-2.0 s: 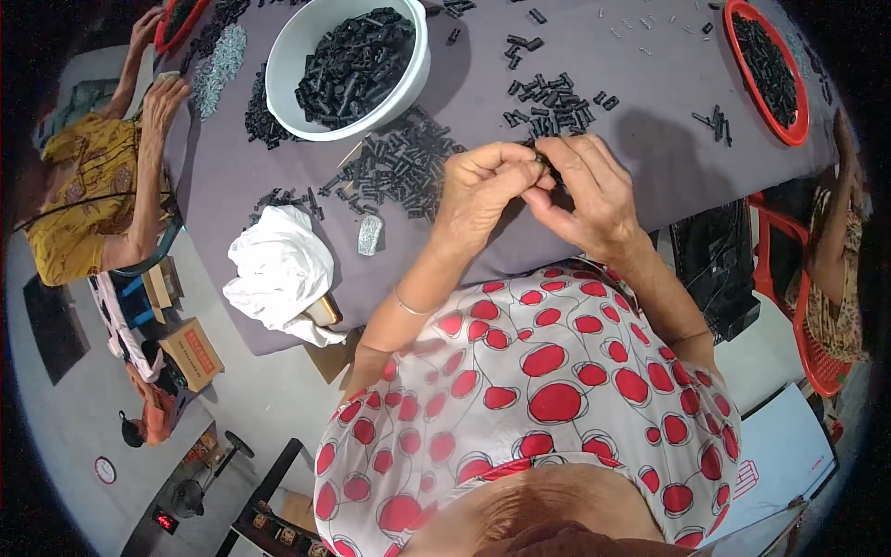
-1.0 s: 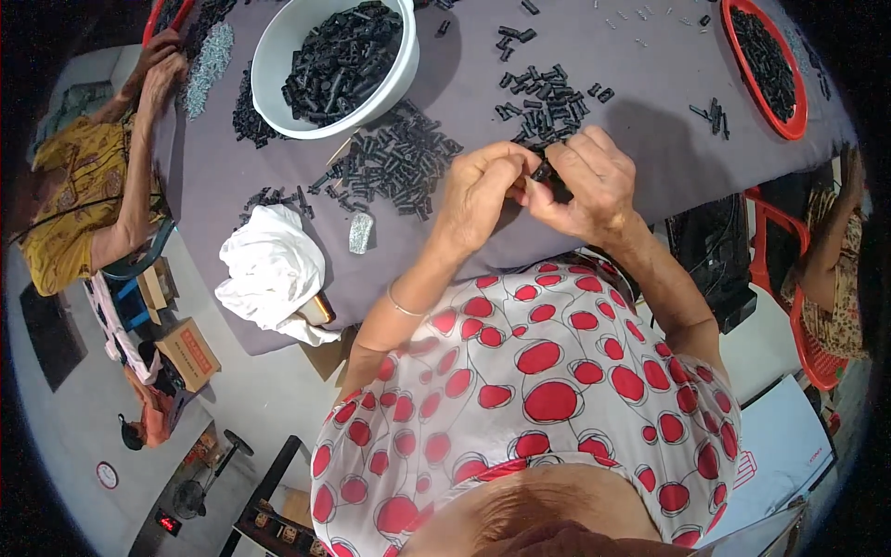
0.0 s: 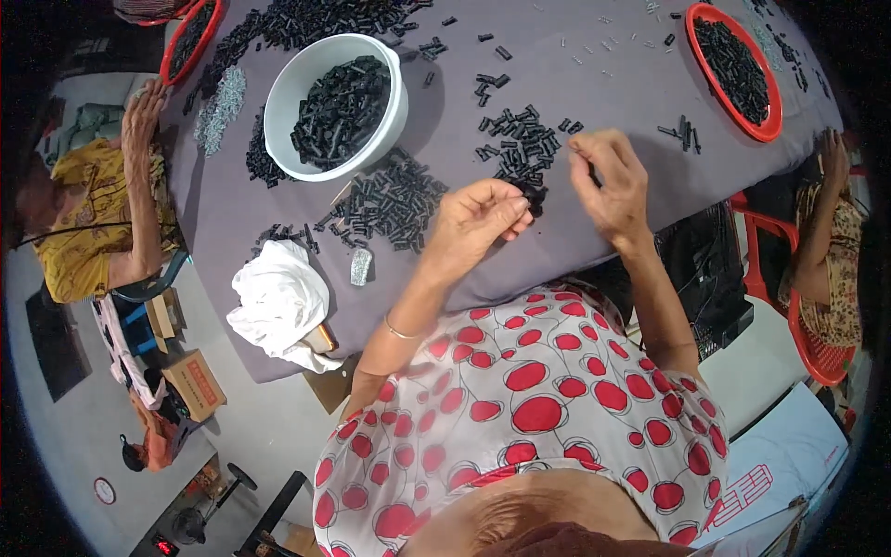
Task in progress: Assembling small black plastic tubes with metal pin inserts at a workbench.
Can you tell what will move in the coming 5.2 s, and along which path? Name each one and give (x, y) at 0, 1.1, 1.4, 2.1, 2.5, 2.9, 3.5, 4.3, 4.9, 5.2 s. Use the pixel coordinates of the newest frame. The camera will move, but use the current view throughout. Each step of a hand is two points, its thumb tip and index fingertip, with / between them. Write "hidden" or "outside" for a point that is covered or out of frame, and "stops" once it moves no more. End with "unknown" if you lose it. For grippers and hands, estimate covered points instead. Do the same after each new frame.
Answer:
small black plastic tube assembly: hidden hidden hidden hidden hidden (493, 176) (495, 173) (511, 191) (517, 218) (517, 220)
short black plastic tube piece: hidden hidden hidden hidden hidden (530, 148) (519, 154) (527, 190) hidden hidden
left hand: (518, 201)/(523, 202) (449, 196)/(444, 186) (487, 227)/(484, 213) (487, 207)/(484, 191) (506, 200)/(502, 179) (490, 190)/(487, 177) (483, 184)/(488, 178) (499, 193)/(509, 189) (506, 221)/(516, 217) (505, 223)/(515, 218)
right hand: (573, 158)/(571, 143) (528, 189)/(518, 167) (512, 191)/(500, 163) (531, 164)/(523, 148) (535, 175)/(530, 157) (539, 161)/(531, 146) (526, 165)/(521, 150) (534, 200)/(529, 180) (530, 222)/(531, 207) (563, 184)/(561, 171)

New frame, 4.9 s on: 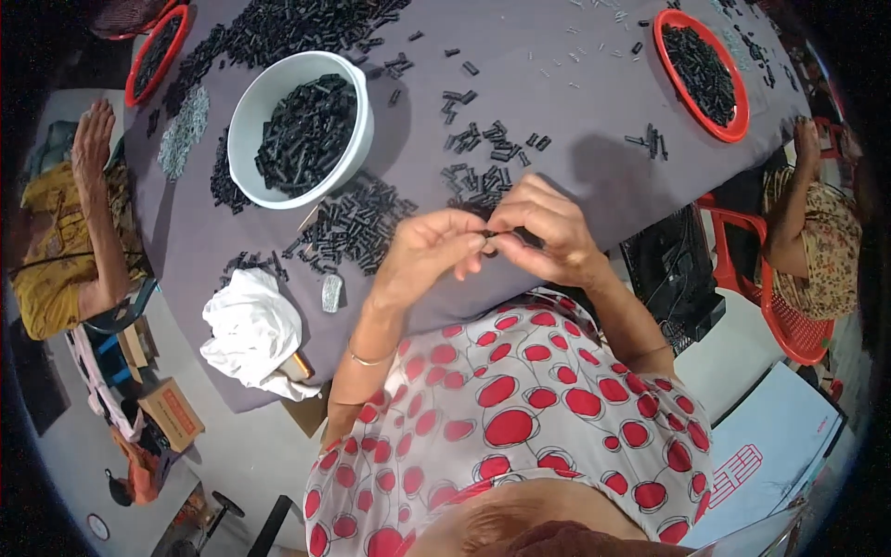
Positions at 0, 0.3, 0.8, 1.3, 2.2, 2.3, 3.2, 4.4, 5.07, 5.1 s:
small black plastic tube assembly: (486, 234) (486, 236) (489, 234) (488, 239) (482, 201) (479, 200) (483, 204) (490, 227) (483, 211) (483, 211)
left hand: (475, 238)/(485, 233) (474, 240)/(484, 234) (479, 238)/(486, 231) (479, 242)/(484, 234) (469, 212)/(477, 203) (469, 208)/(476, 199) (474, 213)/(479, 200) (482, 232)/(488, 223) (473, 218)/(480, 209) (474, 218)/(481, 209)
right hand: (500, 237)/(501, 224) (532, 197)/(530, 185) (542, 154)/(548, 133) (536, 170)/(532, 151) (536, 145)/(535, 136) (519, 180)/(518, 171) (505, 204)/(493, 185) (529, 172)/(534, 158) (522, 199)/(520, 188) (520, 200)/(518, 189)

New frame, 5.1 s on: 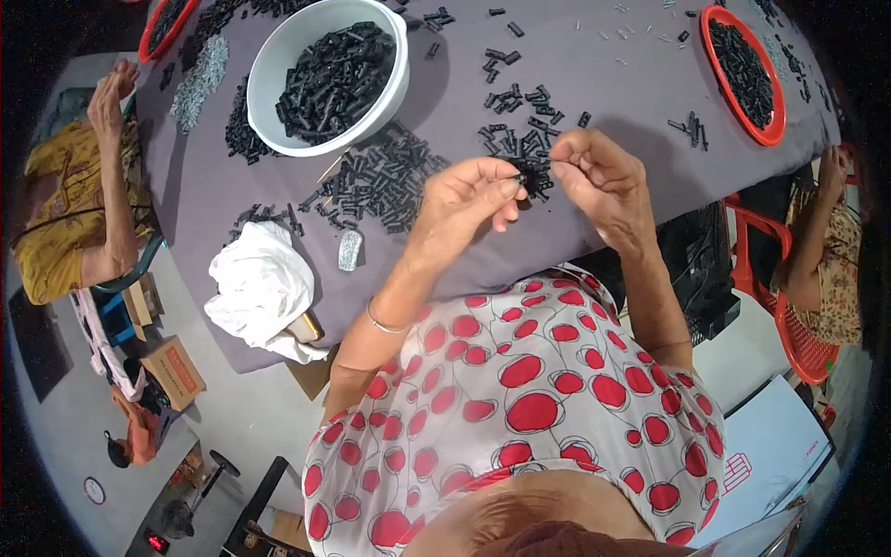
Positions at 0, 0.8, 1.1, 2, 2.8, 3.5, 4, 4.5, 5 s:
small black plastic tube assembly: (517, 178) (518, 173) (518, 174) (509, 170) (505, 162) (507, 175) (504, 168) (515, 178) (515, 183)
tiny metal pin: (548, 159) (530, 170) (529, 173) (518, 167) hidden hidden hidden hidden hidden
left hand: (507, 184)/(514, 176) (507, 180)/(512, 169) (507, 181)/(511, 171) (502, 178)/(505, 172) (486, 166)/(502, 162) (488, 169)/(504, 171) (495, 170)/(504, 173) (479, 167)/(503, 174) (484, 165)/(505, 178)
right hand: (557, 171)/(556, 159) (542, 180)/(544, 163) (542, 179)/(544, 164) (531, 167)/(530, 159) (506, 177)/(509, 143) (502, 184)/(501, 154) (500, 193)/(504, 158) (512, 189)/(524, 170) (513, 190)/(525, 180)

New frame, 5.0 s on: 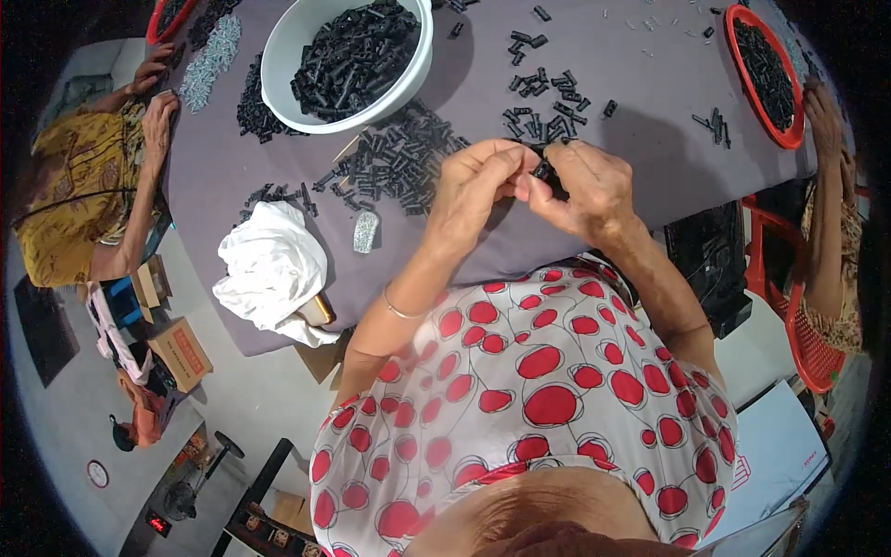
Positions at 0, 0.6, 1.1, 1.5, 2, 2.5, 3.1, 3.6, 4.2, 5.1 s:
small black plastic tube assembly: hidden hidden hidden hidden hidden hidden (559, 105) (530, 148) (496, 146) (521, 150)
left hand: (509, 148)/(530, 163) (532, 174)/(541, 180) (544, 179)/(548, 178) (371, 113)/(353, 104) (354, 107)/(340, 99) (542, 194)/(543, 183) (529, 174)/(528, 164) (512, 158)/(515, 143) (485, 146)/(491, 141) (508, 162)/(512, 147)
right hand: (537, 175)/(551, 165) (542, 194)/(543, 163) (565, 167)/(560, 151) (577, 151)/(574, 141) (596, 137)/(593, 126) (596, 134)/(595, 123) (563, 116)/(569, 106) (533, 160)/(542, 146) (577, 143)/(580, 131) (637, 75)/(638, 70)

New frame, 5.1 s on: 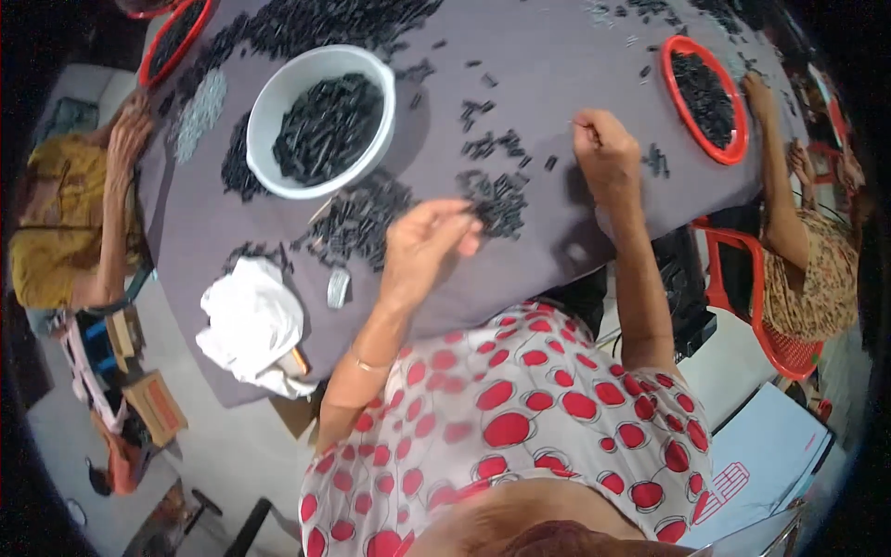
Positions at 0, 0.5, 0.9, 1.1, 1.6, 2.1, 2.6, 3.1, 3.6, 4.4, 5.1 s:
small black plastic tube assembly: (473, 209) (479, 216) (481, 219) (482, 217) (491, 255) (491, 239) (487, 232) (491, 217) (488, 222) stops
left hand: (462, 221)/(466, 207) (467, 225)/(473, 209) (472, 227)/(478, 211) (473, 224)/(477, 208) (480, 253)/(493, 250) (479, 242)/(490, 236) (474, 236)/(485, 230) (473, 228)/(484, 219) stops
right hand: (577, 126)/(577, 121) (503, 214)/(499, 205) (501, 222)/(491, 201) (503, 218)/(493, 196) (500, 261)/(494, 240) (538, 167)/(547, 157) (525, 175)/(528, 165) (513, 210)/(508, 200) (503, 222)/(501, 209) (503, 225)/(503, 213) (495, 221)/(495, 213)

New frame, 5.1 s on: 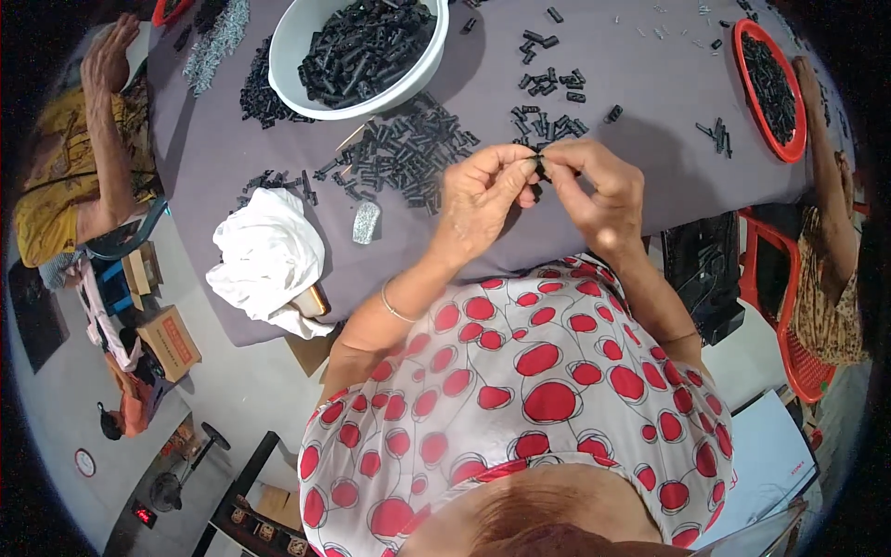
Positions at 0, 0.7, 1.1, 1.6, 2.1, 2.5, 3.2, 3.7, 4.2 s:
left hand: (527, 163)/(536, 161) (516, 152)/(536, 153) (521, 161)/(538, 164) (523, 160)/(534, 168) (501, 140)/(524, 155) (515, 151)/(533, 161) (521, 151)/(527, 175) (519, 146)/(530, 161) (513, 142)/(528, 150)
right hand: (552, 165)/(554, 157) (538, 169)/(546, 141) (534, 178)/(537, 148) (530, 185)/(536, 150) (526, 176)/(543, 159) (528, 170)/(545, 171) (532, 162)/(550, 172) (525, 161)/(541, 165) (524, 159)/(538, 145)

